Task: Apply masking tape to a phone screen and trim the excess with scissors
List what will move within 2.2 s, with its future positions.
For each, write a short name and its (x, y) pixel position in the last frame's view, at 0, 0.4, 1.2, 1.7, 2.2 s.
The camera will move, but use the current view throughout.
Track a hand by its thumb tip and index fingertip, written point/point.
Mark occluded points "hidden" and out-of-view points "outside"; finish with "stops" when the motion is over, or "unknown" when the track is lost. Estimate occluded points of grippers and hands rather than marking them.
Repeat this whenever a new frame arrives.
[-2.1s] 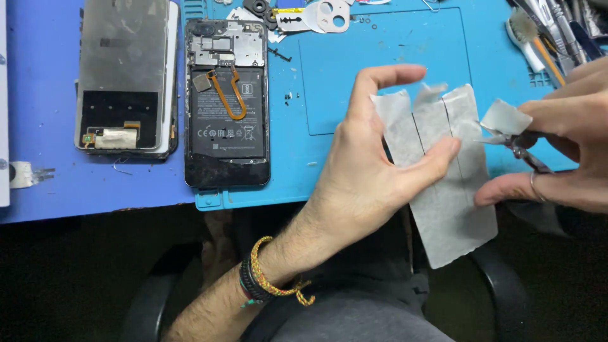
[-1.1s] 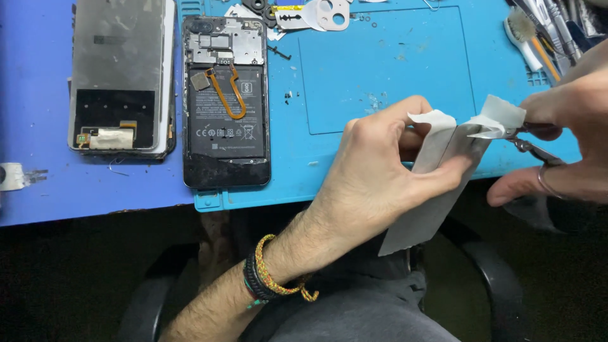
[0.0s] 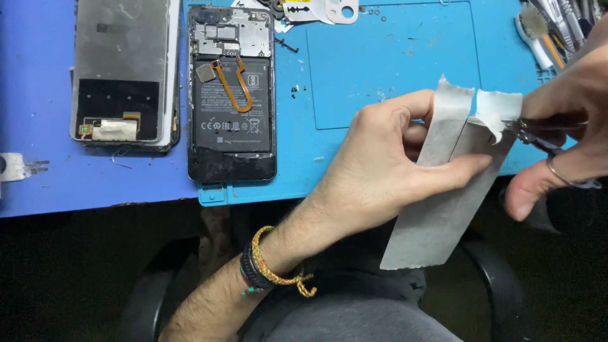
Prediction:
phone screen covered in masking tape: (443, 195) (447, 207) (450, 213) (444, 213) (446, 215)
small metal scissors: (523, 131) (530, 138) (542, 138) stops
white masking tape scrap: (498, 107) (505, 117) stops
left hand: (485, 164)/(482, 126) (491, 178)/(495, 132) (492, 187)/(501, 145) (497, 182)/(501, 145) (495, 185)/(503, 139)
right hand: (511, 220)/(573, 149) (528, 233)/(564, 162) (555, 229)/(512, 176) (530, 235)/(511, 175) (534, 229)/(545, 176)

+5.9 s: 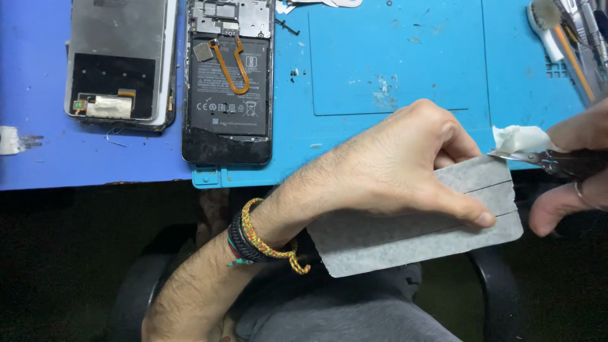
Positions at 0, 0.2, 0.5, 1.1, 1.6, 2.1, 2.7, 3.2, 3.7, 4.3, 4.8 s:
phone screen covered in masking tape: (416, 217) (416, 216) (411, 216) (406, 218) (407, 219) (404, 221) (434, 213) (457, 101) (450, 124) stops
small metal scissors: (546, 160) (547, 160) (548, 162) (537, 186) (514, 174) (500, 164) (575, 144) (578, 139) (412, 183) (463, 138) (566, 56)
white masking tape scrap: (520, 141) (521, 142) (524, 144) (486, 165) (500, 133) (489, 138) (557, 113) (593, 106) (467, 182) (346, 207) (369, 256)
left hand: (490, 221)/(463, 209) (493, 223)/(470, 209) (489, 229)/(462, 212) (500, 230)/(480, 209) (493, 228)/(513, 156) (489, 230)/(497, 180) (511, 193)/(487, 55) (463, 88)/outside (538, 219)/(519, 200) (363, 218)/(358, 222) (379, 274)/(380, 264)

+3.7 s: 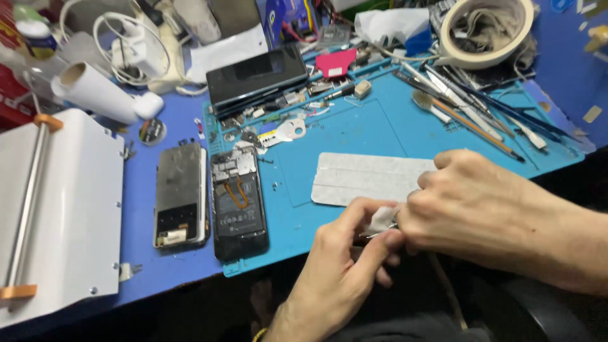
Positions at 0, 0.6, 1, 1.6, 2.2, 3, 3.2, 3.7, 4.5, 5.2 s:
small metal scissors: (391, 231) (401, 187) (464, 107) (471, 100) (460, 119) (460, 112) stops
white masking tape scrap: (381, 220) (304, 258) (367, 303) (338, 278) (338, 276) hidden hidden hidden hidden hidden
left hand: (398, 232)/(393, 223) (319, 263)/(316, 267) (379, 317)/(378, 309) (342, 288)/(345, 285) (334, 286)/(336, 277) (332, 280)/(332, 272) (334, 279)/(326, 259) (344, 287)/(345, 281) (331, 287)/(335, 279) (328, 276)/(334, 268)
right hand: (418, 225)/(442, 236) (411, 191)/(406, 162) (451, 143)/(438, 97) (444, 108)/(439, 87) (439, 122)/(454, 116) (336, 273)/(338, 260) (342, 275)/(347, 264) (346, 278)/(347, 277) (348, 281)/(343, 270) (341, 280)/(342, 263)

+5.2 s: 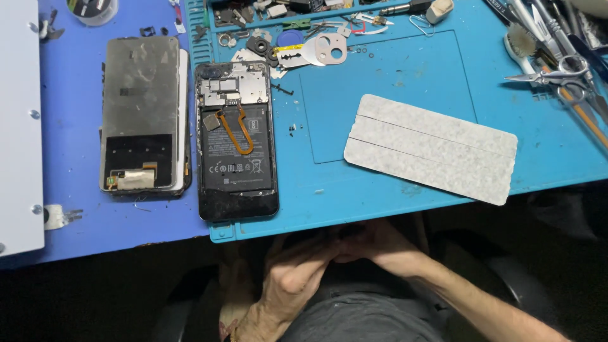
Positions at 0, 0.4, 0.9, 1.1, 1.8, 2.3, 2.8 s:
left hand: (329, 250)/(339, 243) (336, 260)/(328, 243) (331, 250)/(343, 244) (329, 251)/(332, 248) (341, 253)/(322, 255) (308, 246)/(296, 251) (309, 256)/(296, 264)
right hand: (336, 250)/(336, 230) (335, 255)/(333, 244) (339, 254)/(335, 247) (335, 256)/(329, 233) (373, 217)/(365, 225) outside (580, 253)/outside

